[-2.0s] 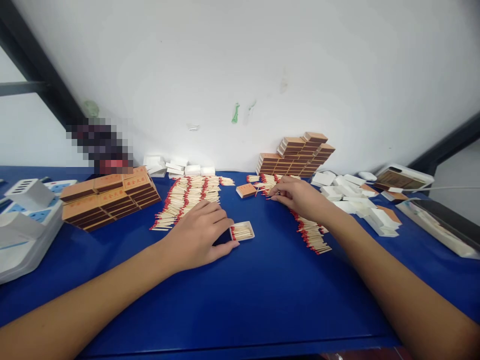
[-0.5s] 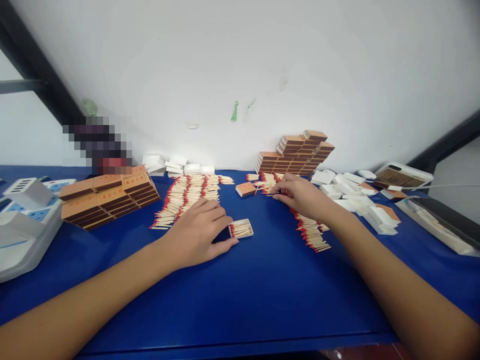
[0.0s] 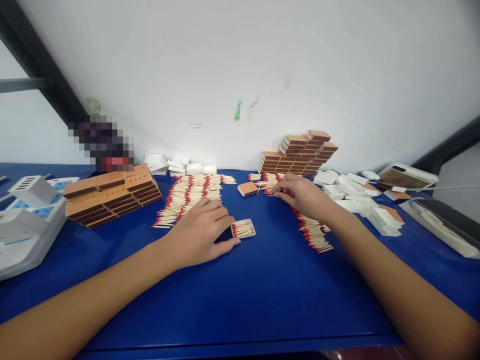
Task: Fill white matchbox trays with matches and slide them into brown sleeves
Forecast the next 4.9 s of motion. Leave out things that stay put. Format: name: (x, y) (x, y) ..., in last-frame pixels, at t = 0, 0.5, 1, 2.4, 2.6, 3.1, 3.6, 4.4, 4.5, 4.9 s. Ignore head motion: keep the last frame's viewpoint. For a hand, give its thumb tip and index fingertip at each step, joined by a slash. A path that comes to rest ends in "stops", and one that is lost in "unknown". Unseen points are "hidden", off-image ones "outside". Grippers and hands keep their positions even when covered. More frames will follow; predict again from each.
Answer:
right hand: (275, 192)/(272, 195) (275, 192)/(277, 197) (274, 193)/(276, 197) (276, 192)/(273, 196) (276, 193)/(278, 197) (270, 193)/(271, 197) (269, 193)/(270, 196) (257, 204)/(256, 208) (269, 194)/(267, 197) (273, 192)/(276, 197)

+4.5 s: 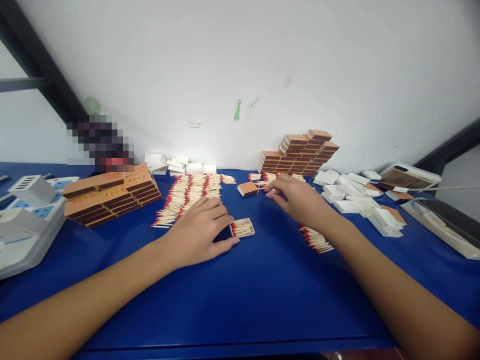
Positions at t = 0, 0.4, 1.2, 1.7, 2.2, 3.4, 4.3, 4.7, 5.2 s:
red-tipped match: hidden (272, 194) (265, 198) (241, 224) hidden hidden hidden hidden hidden
right hand: (269, 194)/(267, 197) (273, 192)/(276, 197) (267, 196)/(269, 201) (244, 221)/(244, 225) (248, 223)/(250, 225) (275, 194)/(277, 198) (244, 226)/(249, 232) (252, 215)/(252, 219) (264, 198)/(260, 201)

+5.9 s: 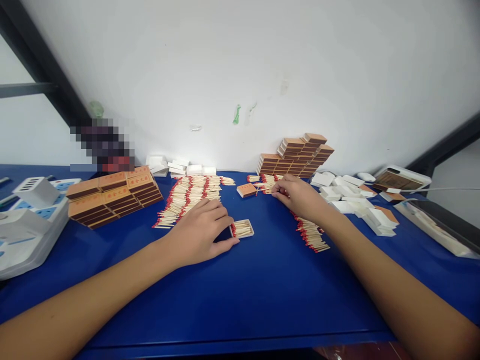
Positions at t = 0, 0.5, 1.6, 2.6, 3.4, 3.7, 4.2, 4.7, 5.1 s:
red-tipped match: hidden (270, 196) (267, 198) (252, 213) hidden hidden hidden hidden hidden
red-tipped match: hidden hidden hidden hidden hidden (264, 195) (264, 194) (243, 217) hidden
right hand: (276, 193)/(274, 196) (275, 193)/(276, 197) (271, 196)/(274, 201) (255, 210)/(259, 215) (248, 215)/(250, 218) (269, 195)/(269, 198) (268, 193)/(269, 196) (251, 214)/(252, 218) (245, 229)/(248, 233)

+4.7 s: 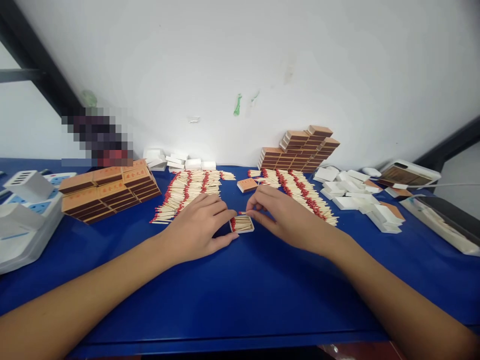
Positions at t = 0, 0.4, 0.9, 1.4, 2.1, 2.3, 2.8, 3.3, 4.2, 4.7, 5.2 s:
white matchbox tray with matches: (242, 224) (242, 224) (241, 224) (244, 225) (242, 224) (242, 223) (242, 223) (241, 223) (241, 223) (239, 212) (240, 212)
brown matchbox sleeve: (320, 130) (320, 130) (320, 130) (320, 130) (320, 130) (320, 130) (320, 130) (322, 129) (316, 132) (263, 210) (263, 211)
left hand: (239, 233)/(237, 218) (239, 232)/(232, 226) (239, 233)/(237, 232) (239, 234)/(240, 235) (232, 206)/(230, 195) (244, 235)/(239, 210) (239, 241)/(235, 220) (241, 236)/(236, 220) (239, 235)/(234, 222) (231, 221)/(231, 210) (233, 220)/(233, 209)
right hand: (251, 210)/(252, 214) (245, 225)/(248, 230) (250, 225)/(252, 230) (253, 226)/(249, 232) (250, 232)/(248, 218) (264, 197)/(264, 192) (318, 138)/(318, 127) (318, 139)/(318, 132) (306, 149)/(313, 136) (265, 221)/(263, 210) (262, 223)/(259, 208)

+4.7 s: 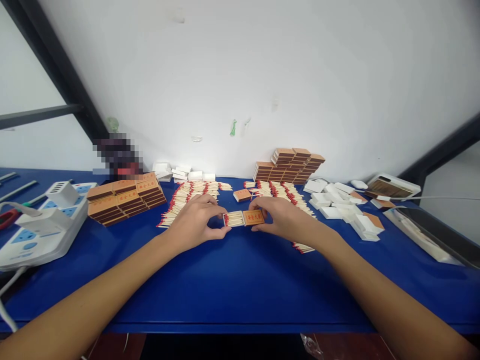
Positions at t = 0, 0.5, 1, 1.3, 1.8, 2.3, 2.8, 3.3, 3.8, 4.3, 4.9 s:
brown matchbox sleeve: (253, 217) (253, 218) (254, 217) (253, 218) (250, 219) (236, 230) (232, 216) (117, 191) (121, 186) (126, 183) (126, 183)
left hand: (227, 226)/(227, 217) (228, 226)/(228, 216) (228, 224)/(227, 215) (229, 223)/(228, 214) (232, 230)/(231, 216) (237, 248)/(225, 224) (227, 223)/(223, 211) (105, 199)/(104, 198) (118, 197)/(118, 192) (195, 169)/(192, 169) (209, 178)/(207, 179)
right hand: (256, 227)/(254, 217) (253, 229)/(250, 216) (250, 228)/(247, 216) (248, 229)/(246, 216) (242, 232)/(239, 216) (234, 242)/(222, 221) (237, 234)/(231, 203) (245, 223)/(237, 206) (248, 222)/(238, 217) (250, 218)/(243, 217) (253, 213)/(249, 215)

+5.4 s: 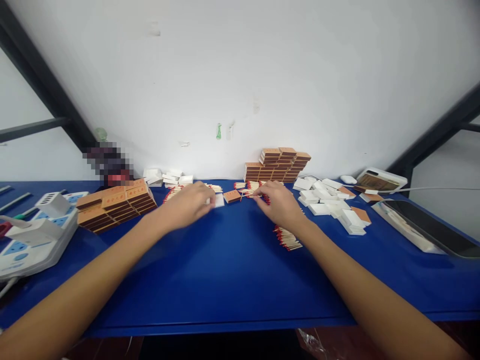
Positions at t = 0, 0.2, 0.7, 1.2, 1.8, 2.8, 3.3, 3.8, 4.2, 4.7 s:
white matchbox tray: (217, 200) (221, 228) (222, 235) (224, 230) (225, 231) (226, 234) stops
red-tipped match: hidden hidden hidden (251, 203) (224, 232) (225, 239) (225, 241) hidden hidden hidden
red-tipped match: hidden hidden hidden hidden hidden hidden (240, 197) (240, 197) (242, 197) (249, 205)
left hand: (212, 202)/(211, 205) (219, 233)/(224, 226) (218, 241)/(218, 227) (220, 237)/(216, 228) (222, 237)/(217, 229) (225, 241)/(218, 231) stops
right hand: (254, 196)/(253, 199) (254, 196)/(254, 197) (257, 197)/(258, 199) (254, 200)/(257, 205) (231, 229)/(232, 233) (230, 236)/(232, 240) (234, 224)/(236, 230) (254, 199)/(254, 200) (249, 196)/(252, 200) (258, 200)/(263, 205)

